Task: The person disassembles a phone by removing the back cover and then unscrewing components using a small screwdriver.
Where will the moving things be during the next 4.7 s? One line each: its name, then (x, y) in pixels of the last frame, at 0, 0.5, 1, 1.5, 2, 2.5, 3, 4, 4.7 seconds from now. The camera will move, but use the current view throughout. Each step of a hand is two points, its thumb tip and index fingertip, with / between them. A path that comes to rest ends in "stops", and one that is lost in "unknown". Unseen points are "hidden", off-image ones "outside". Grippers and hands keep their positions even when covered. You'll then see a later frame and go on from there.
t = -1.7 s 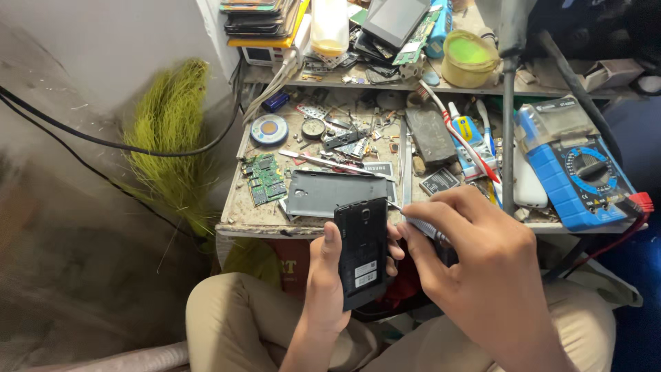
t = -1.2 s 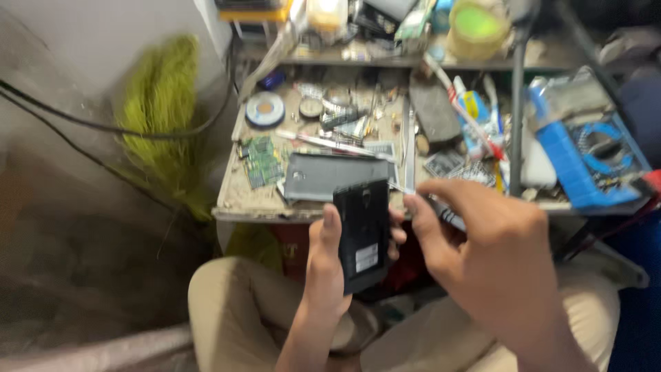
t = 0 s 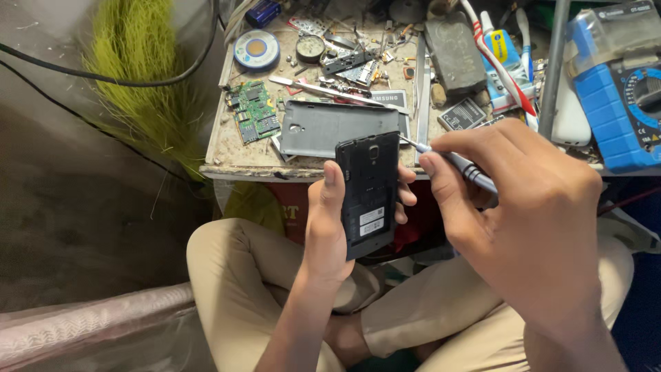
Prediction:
right hand: (431, 156)/(444, 143) (429, 172)/(428, 152) (435, 170)/(435, 146) (437, 173)/(434, 150) (435, 161)/(446, 146) (416, 164)/(443, 143) (423, 156)/(445, 141) (423, 171)/(443, 137) (422, 160)/(453, 126)

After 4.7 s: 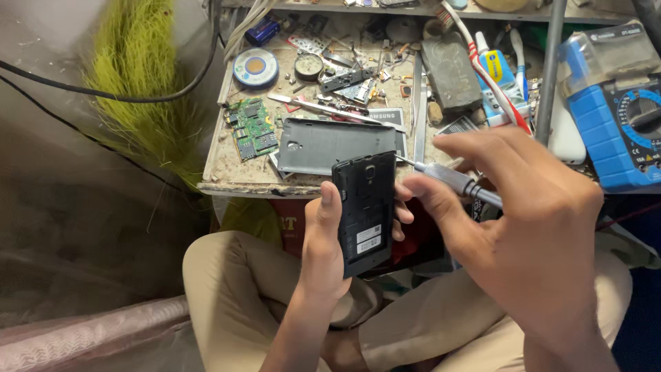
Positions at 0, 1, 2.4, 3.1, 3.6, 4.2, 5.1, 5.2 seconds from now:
right hand: (418, 177)/(448, 144) (429, 184)/(429, 158) (415, 177)/(439, 149) (409, 185)/(434, 160) (417, 181)/(436, 161) (420, 173)/(439, 160) stops

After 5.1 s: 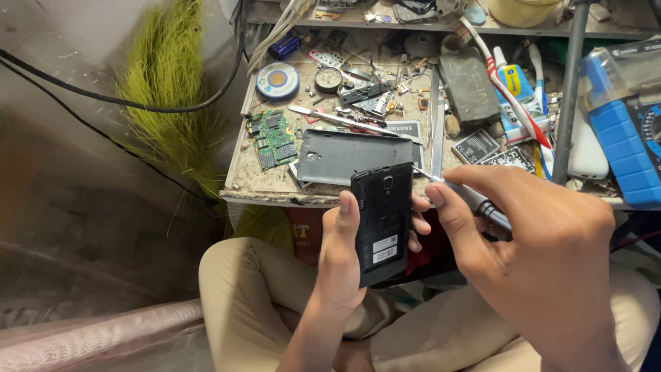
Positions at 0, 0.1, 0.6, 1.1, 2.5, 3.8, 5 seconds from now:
black smartphone with exposed back: (383, 223) (383, 224) (382, 223) (381, 224) (382, 222) (282, 210) (304, 207)
small silver precision screwdriver: (470, 197) (470, 198) (469, 196) (476, 201) (473, 196) (438, 150) (566, 133)
left hand: (338, 195)/(408, 193) (338, 195)/(408, 193) (338, 194)/(408, 192) (338, 196)/(406, 191) (339, 194)/(406, 188) (207, 202)/(284, 156) (237, 193)/(310, 156)
right hand: (438, 187)/(457, 175) (438, 188)/(456, 176) (445, 187)/(456, 175) (446, 181)/(456, 170) (444, 192)/(455, 170) (416, 149)/(410, 131) (543, 115)/(560, 89)

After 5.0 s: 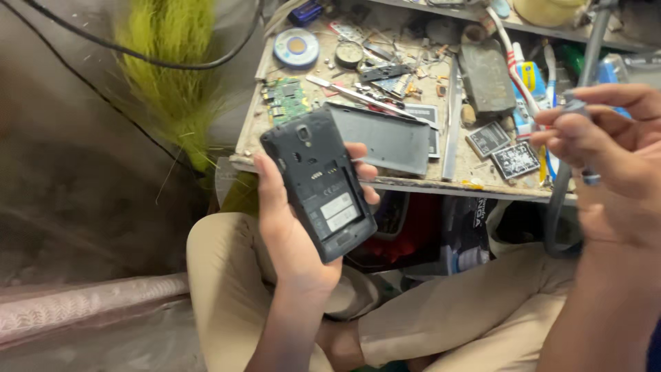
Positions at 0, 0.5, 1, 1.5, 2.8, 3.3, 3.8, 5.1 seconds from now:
black smartphone with exposed back: (319, 183) (346, 194) (346, 196) (356, 196) (363, 205) (365, 204) (374, 208) (377, 205)
small silver precision screwdriver: (580, 134) (507, 178) (421, 227) (426, 227) (431, 235) (418, 237) (442, 235) (441, 230)
left hand: (252, 160)/(329, 131) (290, 170)/(360, 149) (294, 173)/(363, 156) (314, 177)/(373, 164) (315, 182)/(380, 173) (320, 181)/(385, 176) (332, 182)/(398, 182) (334, 176)/(397, 174)
right hand: (561, 114)/(580, 91) (473, 168)/(502, 151) (407, 230)/(413, 200) (410, 218)/(412, 201) (402, 221)/(417, 214) (403, 238)/(401, 217) (416, 208)/(422, 206) (415, 225)/(429, 215)

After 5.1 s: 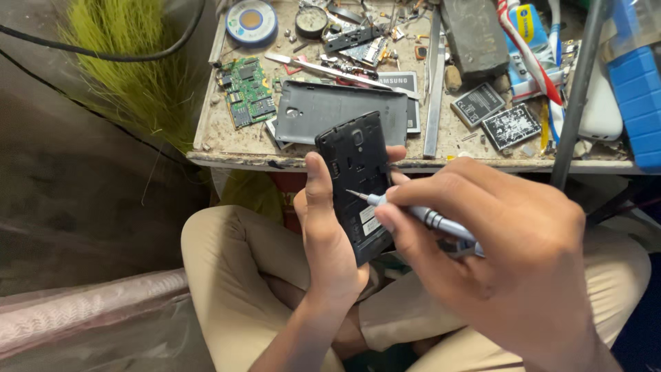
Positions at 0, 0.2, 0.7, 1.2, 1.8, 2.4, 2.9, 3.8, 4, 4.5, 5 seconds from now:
small silver precision screwdriver: (419, 214) (410, 219) (418, 216) (404, 222) (412, 219) (408, 225) (412, 221) (414, 216) (413, 219) (403, 216) (415, 214)
right hand: (391, 210)/(404, 199) (388, 228)/(392, 202) (391, 214)/(400, 193) (390, 225)/(379, 208) (384, 219)/(397, 199) (374, 238)/(397, 208) (384, 223)/(395, 194) (382, 219)/(404, 196) (382, 222)/(401, 205) (391, 230)/(384, 213) (385, 219)/(401, 192)

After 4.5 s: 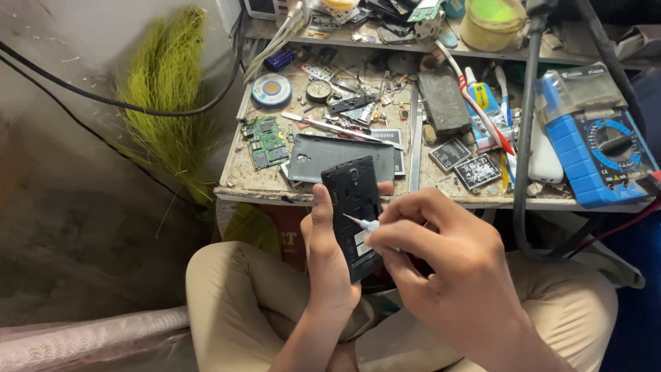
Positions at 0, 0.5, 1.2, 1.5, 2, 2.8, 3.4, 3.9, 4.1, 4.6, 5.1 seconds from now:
right hand: (378, 246)/(372, 231) (373, 238)/(385, 216) (373, 249)/(379, 217) (375, 236)/(381, 217) (374, 247)/(372, 231) (383, 249)/(374, 232) (366, 243)/(378, 217) (377, 247)/(372, 223) (379, 244)/(373, 225) (380, 239)/(383, 226) (373, 244)/(380, 218)

